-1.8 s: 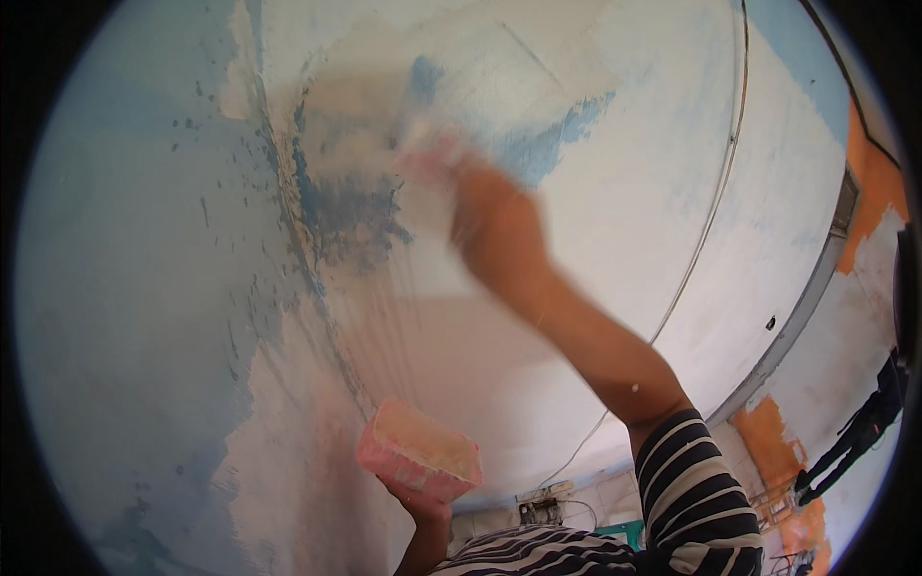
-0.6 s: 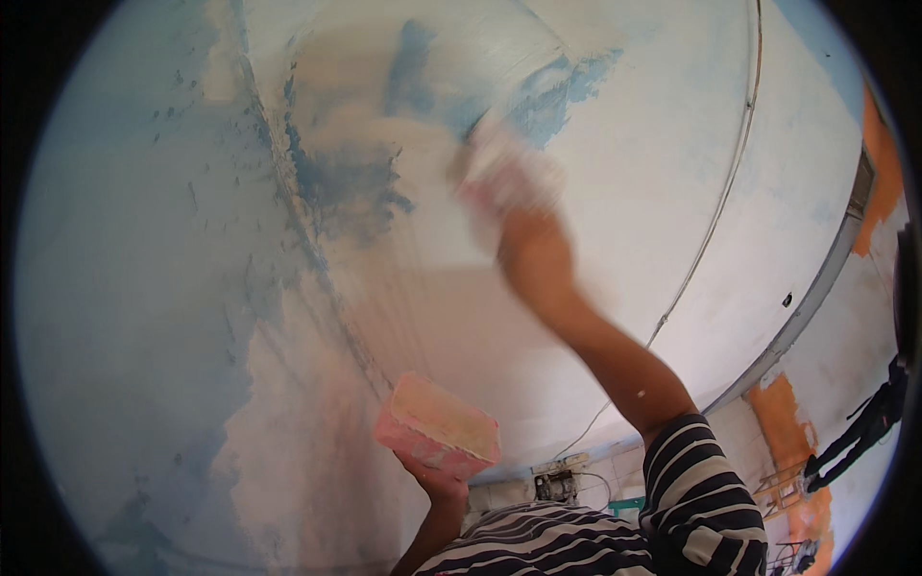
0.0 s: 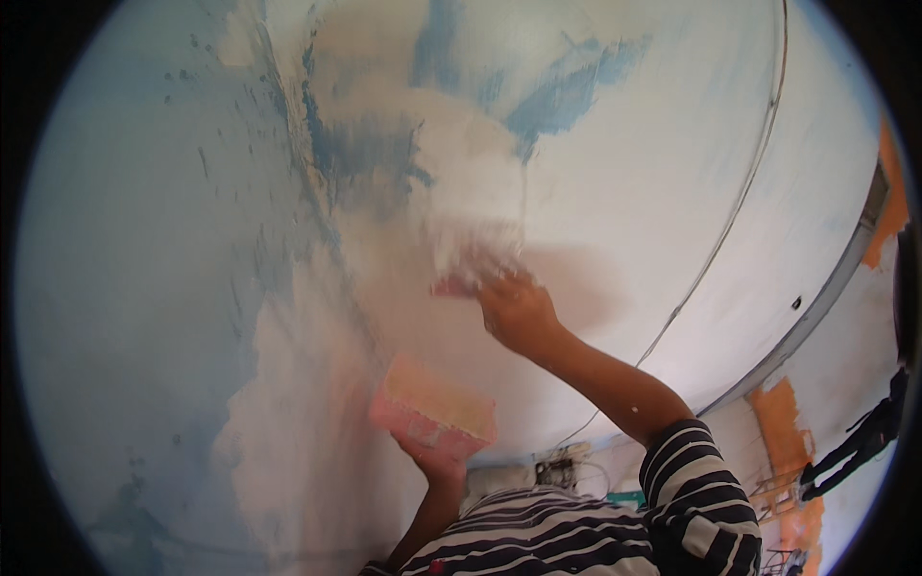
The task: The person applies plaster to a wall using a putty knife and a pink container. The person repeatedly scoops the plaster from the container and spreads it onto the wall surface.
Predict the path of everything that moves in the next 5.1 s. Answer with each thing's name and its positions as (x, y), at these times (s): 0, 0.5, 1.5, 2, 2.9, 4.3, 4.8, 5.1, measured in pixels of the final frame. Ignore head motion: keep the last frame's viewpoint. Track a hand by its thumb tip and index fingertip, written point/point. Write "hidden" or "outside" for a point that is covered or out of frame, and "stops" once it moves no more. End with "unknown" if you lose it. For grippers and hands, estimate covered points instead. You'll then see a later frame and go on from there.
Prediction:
pink plastic plaster container: (434, 409) (453, 396) (458, 359) (469, 347) (497, 355) (462, 398) (455, 409) (459, 409)
red flat putty knife: (468, 262) (549, 349) (607, 392) (611, 354) (599, 381) (691, 138) (593, 167) (594, 153)
left hand: (389, 420)/(413, 386) (403, 422)/(418, 388) (389, 401)/(411, 349) (393, 392)/(429, 343) (446, 373)/(445, 335) (420, 408)/(433, 371) (401, 419)/(428, 383) (409, 418)/(429, 384)
right hand: (495, 285)/(471, 264) (574, 363)/(561, 347) (627, 406)/(617, 394) (635, 352)/(630, 322) (614, 366)/(600, 344) (703, 199)/(708, 164) (601, 205)/(588, 173) (603, 192)/(581, 164)

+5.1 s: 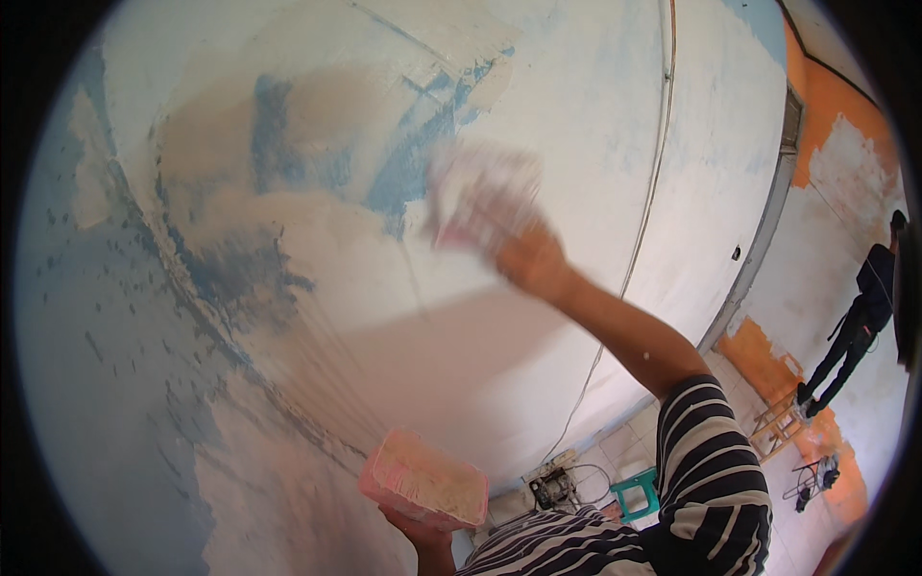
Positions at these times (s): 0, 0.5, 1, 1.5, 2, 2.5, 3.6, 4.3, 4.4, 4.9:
pink plastic plaster container: (425, 480) (442, 482) (449, 480) (446, 484) (446, 482) (451, 483) (431, 479) (372, 432) (371, 436) (374, 452)
red flat putty knife: (483, 196) (451, 271) (443, 275) (483, 214) (522, 148) (551, 93) (539, 270) (510, 459) (529, 460) (540, 476)
left hand: (380, 503)/(388, 463) (397, 502)/(414, 464) (404, 501)/(416, 464) (402, 503)/(415, 464) (405, 501)/(412, 465) (406, 501)/(417, 465) (385, 498)/(402, 457) (321, 480)/(326, 423) (315, 488)/(321, 431) (340, 507)/(330, 455)
right hand: (502, 233)/(471, 213) (480, 288)/(446, 284) (480, 280)/(436, 280) (491, 234)/(458, 200) (508, 203)/(483, 156) (540, 160)/(518, 106) (588, 267)/(567, 237) (544, 478)/(525, 477) (561, 480)/(544, 478) (571, 492)/(557, 485)

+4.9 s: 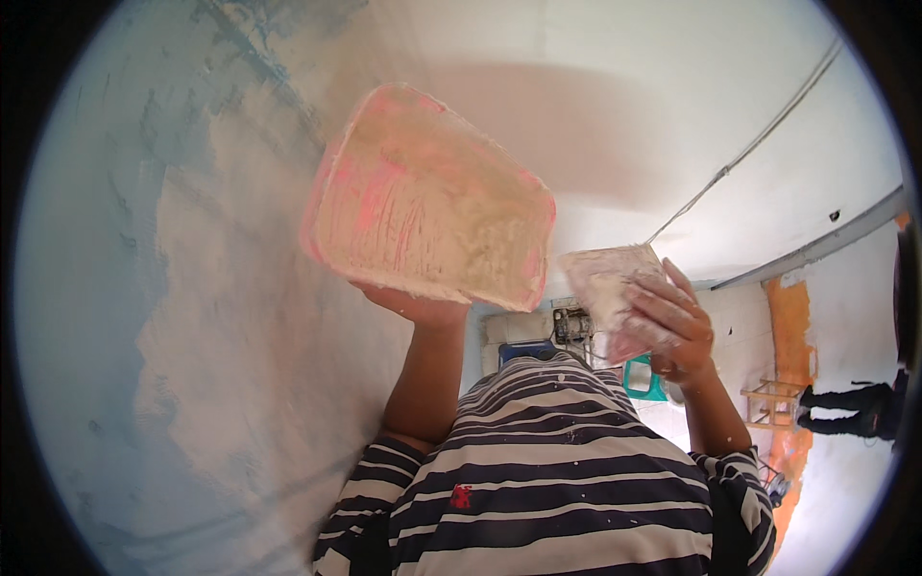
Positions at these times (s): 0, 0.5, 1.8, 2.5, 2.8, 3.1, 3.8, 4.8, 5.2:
pink plastic plaster container: (426, 202) hidden hidden hidden (482, 219) (483, 217) (497, 227) (516, 225) (515, 227)
red flat putty knife: (617, 297) (616, 260) (566, 275) (565, 280) (612, 237) (613, 226) hidden hidden hidden
right hand: (641, 334)/(631, 318) (658, 271)/(656, 227) (613, 275)/(578, 237) (586, 259)/(569, 227) (643, 229)/(633, 199) (634, 245)/(624, 214) unknown

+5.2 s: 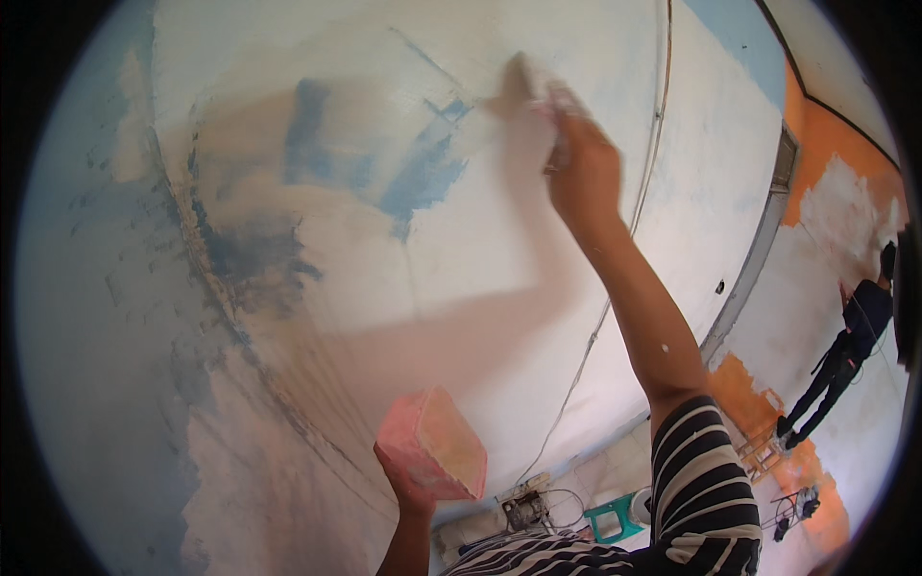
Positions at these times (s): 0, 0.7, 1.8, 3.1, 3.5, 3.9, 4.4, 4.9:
red flat putty knife: (550, 98) (432, 270) (517, 76) (392, 125) (338, 253) (336, 223) (323, 217) (354, 134)
right hand: (545, 160)/(533, 109) (456, 284)/(422, 257) (517, 150)/(505, 113) (430, 191)/(395, 138) (371, 285)/(343, 258) (354, 242)/(327, 208) (340, 230)/(311, 199) (384, 157)/(352, 132)

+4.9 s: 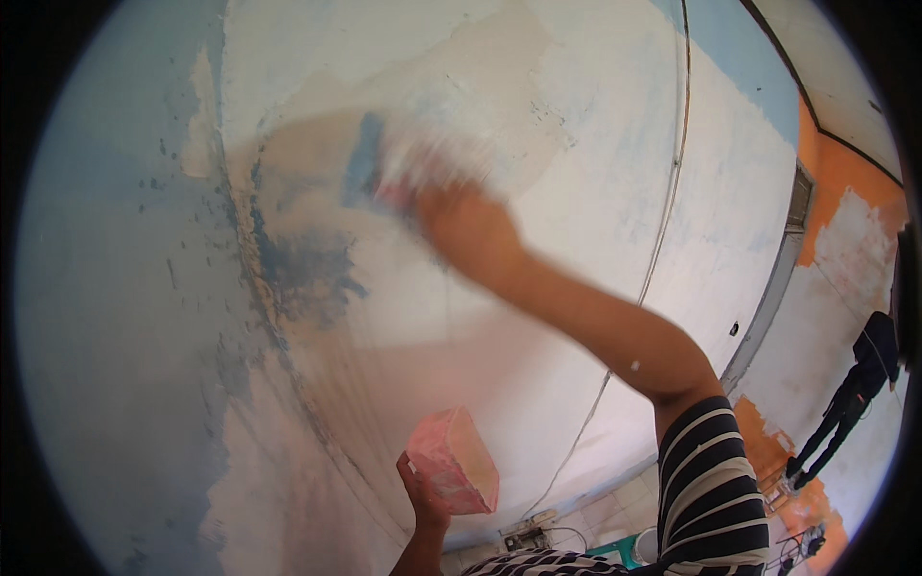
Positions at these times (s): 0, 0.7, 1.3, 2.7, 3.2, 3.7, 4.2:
pink plastic plaster container: (452, 461) (455, 464) (455, 465) (450, 466) (454, 470) (467, 485) (462, 511)
red flat putty knife: (421, 167) (406, 175) (562, 123) (562, 158) (567, 147) (586, 194) (475, 392)
left hand: (417, 470)/(413, 448) (421, 472)/(415, 450) (415, 473)/(420, 447) (411, 471)/(416, 452) (415, 475)/(419, 459) (422, 486)/(440, 466) (421, 512)/(442, 490)
right hand: (447, 192)/(419, 165) (439, 217)/(412, 170) (558, 199)/(550, 147) (554, 217)/(536, 161) (568, 210)/(551, 156) (573, 245)/(563, 195) (496, 414)/(471, 384)

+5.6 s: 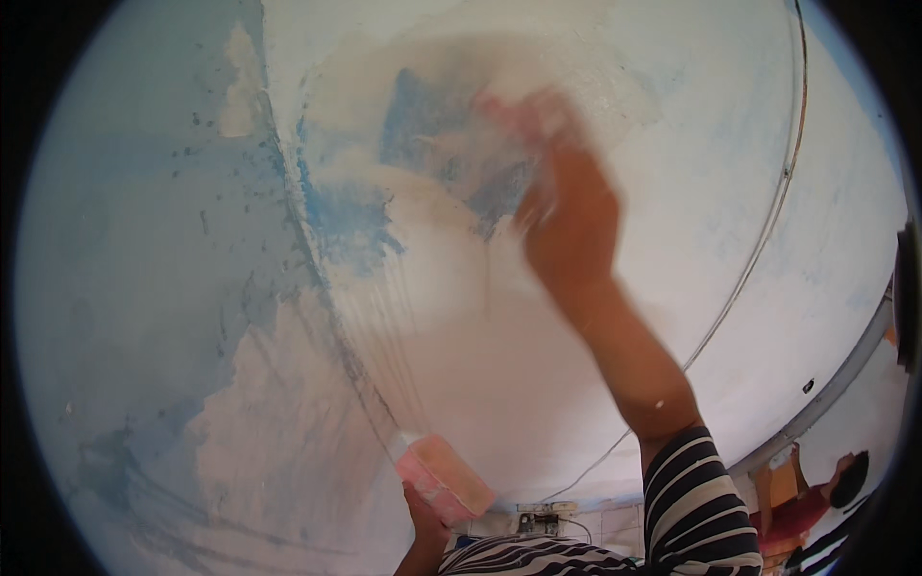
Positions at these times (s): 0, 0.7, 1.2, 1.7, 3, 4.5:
pink plastic plaster container: (445, 480) (449, 480) (460, 468) (454, 426) hidden hidden
red flat putty knife: (521, 118) (623, 107) (547, 405) (542, 443) (520, 481) (483, 501)
left hand: (405, 480)/(428, 461) (409, 476)/(434, 457) (413, 460)/(438, 437) (397, 441)/(424, 412) unknown
right hand: (529, 188)/(506, 123) (612, 210)/(608, 146) (571, 409)/(560, 393) (564, 477)/(552, 458) (539, 506)/(527, 494) (503, 503)/(489, 478)

